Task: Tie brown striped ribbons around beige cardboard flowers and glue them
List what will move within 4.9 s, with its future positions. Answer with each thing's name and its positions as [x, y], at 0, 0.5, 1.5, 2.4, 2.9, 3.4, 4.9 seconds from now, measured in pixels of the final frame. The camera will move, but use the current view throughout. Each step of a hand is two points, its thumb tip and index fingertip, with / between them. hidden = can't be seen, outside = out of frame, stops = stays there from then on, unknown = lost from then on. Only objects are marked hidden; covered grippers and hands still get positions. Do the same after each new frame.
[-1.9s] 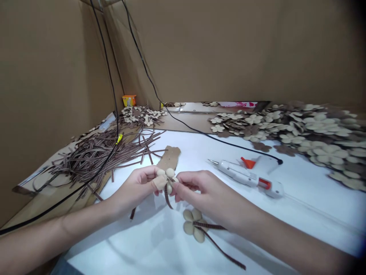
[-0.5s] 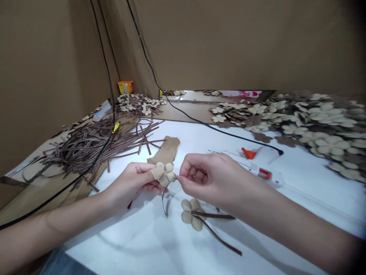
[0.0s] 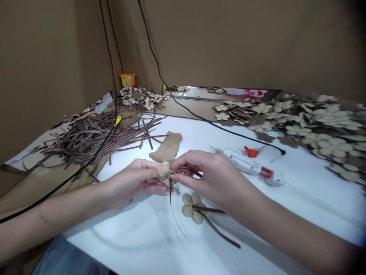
beige flower with brown striped ribbon: [166, 173] [171, 178] [170, 181] [170, 185] [171, 181] [171, 181] [168, 175]
left hand: [172, 170]/[179, 177] [175, 175]/[182, 181] [178, 184]/[183, 172] [177, 180]/[180, 170] [176, 178]/[180, 166] [175, 181]/[178, 166] [173, 177]/[169, 160]
right hand: [178, 173]/[172, 171] [183, 170]/[176, 182] [179, 176]/[177, 184] [180, 181]/[177, 187] [180, 174]/[177, 182] [180, 174]/[176, 180] [286, 138]/[248, 139]

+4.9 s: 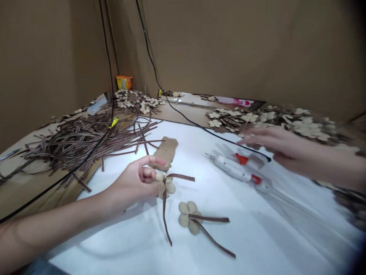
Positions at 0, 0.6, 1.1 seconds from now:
beige flower with brown striped ribbon: [165, 183] [163, 174] [163, 179]
left hand: [171, 186]/[166, 167] [168, 174]/[166, 166] [169, 183]/[166, 169]
right hand: [273, 147]/[240, 147] [251, 169]/[237, 163] unknown

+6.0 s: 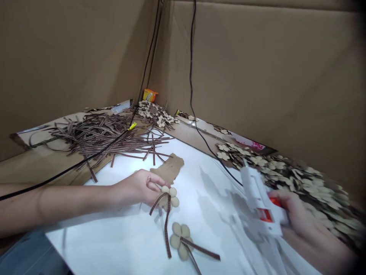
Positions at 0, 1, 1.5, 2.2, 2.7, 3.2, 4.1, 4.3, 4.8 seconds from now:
beige flower with brown striped ribbon: [169, 196] [167, 200] [168, 197] [170, 193] [168, 194] [166, 183] stops
white hot glue gun with orange trigger: [260, 200] [241, 212] stops
left hand: [171, 200]/[171, 190] [168, 208]/[165, 198] [173, 204]/[171, 191] [172, 194]/[170, 186] [176, 198]/[169, 188] [175, 188]/[173, 181] [169, 186]/[171, 178] stops
right hand: [274, 214]/[263, 199] [176, 201]/[163, 186] [182, 212]/[170, 215] [185, 215]/[171, 213] [186, 216]/[172, 217] [167, 206]/[178, 178] [189, 195]/[185, 176] [192, 190]/[187, 173] [184, 189]/[180, 177]

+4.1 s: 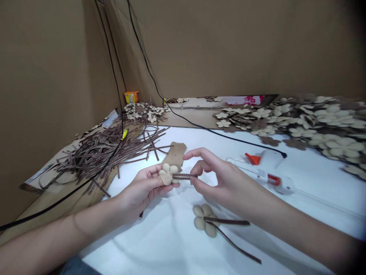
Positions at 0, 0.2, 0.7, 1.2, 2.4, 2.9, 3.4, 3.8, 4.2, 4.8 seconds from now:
beige flower with brown striped ribbon: [169, 174] [169, 175] [169, 175] [175, 182] [169, 188] [172, 191] [167, 186] [169, 189] [169, 190] [173, 190]
left hand: [174, 176]/[175, 169] [174, 176]/[173, 170] [176, 177]/[172, 169] [182, 185]/[175, 177] [176, 180]/[171, 164] [177, 184]/[176, 169] [172, 180]/[170, 166] [172, 183]/[172, 172] [171, 185]/[173, 178] [176, 184]/[171, 179]
right hand: [195, 178]/[185, 161] [196, 172]/[185, 158] [189, 174]/[182, 164] [182, 179]/[184, 189] [185, 176]/[185, 187] [183, 185]/[185, 194] [184, 186]/[183, 196] [183, 188]/[181, 202] [182, 191]/[185, 206] [209, 191]/[225, 209]

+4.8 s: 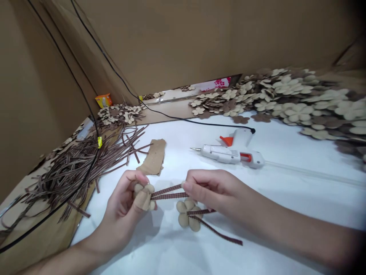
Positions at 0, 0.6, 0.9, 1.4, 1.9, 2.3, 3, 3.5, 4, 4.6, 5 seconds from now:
beige flower with brown striped ribbon: [145, 196] [145, 197] [150, 205] [154, 207] [152, 205] [150, 195] [165, 208] [165, 212] [165, 210] [168, 206] [168, 207]
left hand: [148, 188]/[144, 184] [147, 191]/[146, 185] [152, 196]/[151, 191] [158, 200]/[157, 196] [156, 196]/[155, 192] [152, 184]/[159, 186] [170, 203]/[170, 192] [165, 197]/[173, 196] [162, 194]/[171, 197] [163, 196]/[164, 208] [171, 207]/[163, 210]
right hand: [180, 188]/[199, 201] [186, 172]/[196, 193] [175, 193]/[179, 199] [176, 191]/[195, 206] [177, 190]/[196, 205] [180, 180]/[191, 198] [170, 215]/[175, 219] [178, 215]/[180, 220] [181, 216]/[182, 219] [178, 209]/[183, 214] [177, 205]/[183, 214]

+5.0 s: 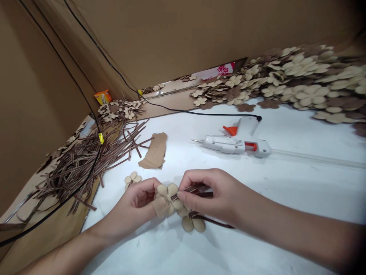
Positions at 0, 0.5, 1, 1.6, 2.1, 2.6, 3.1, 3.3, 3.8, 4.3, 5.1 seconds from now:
beige flower with brown striped ribbon: [170, 199] [165, 201] [167, 202] [168, 203] [167, 209] [166, 200] [167, 200] [166, 201] [161, 202] [165, 200] [165, 207]
left hand: [172, 199]/[165, 202] [170, 198]/[164, 205] [170, 200]/[164, 207] [171, 203]/[166, 206] [171, 208]/[166, 211] [169, 200]/[168, 211] [165, 203]/[171, 214] [168, 202]/[168, 211] [167, 200]/[166, 211] [168, 203]/[169, 215] [171, 205]/[157, 218]
right hand: [178, 196]/[185, 205] [182, 199]/[172, 195] [177, 197]/[172, 194] [176, 198]/[170, 185] [175, 209]/[165, 192] [176, 195]/[170, 185] [176, 189]/[172, 181] [177, 192]/[173, 185] [176, 186]/[174, 177] [176, 193]/[173, 189] [177, 205]/[172, 199]

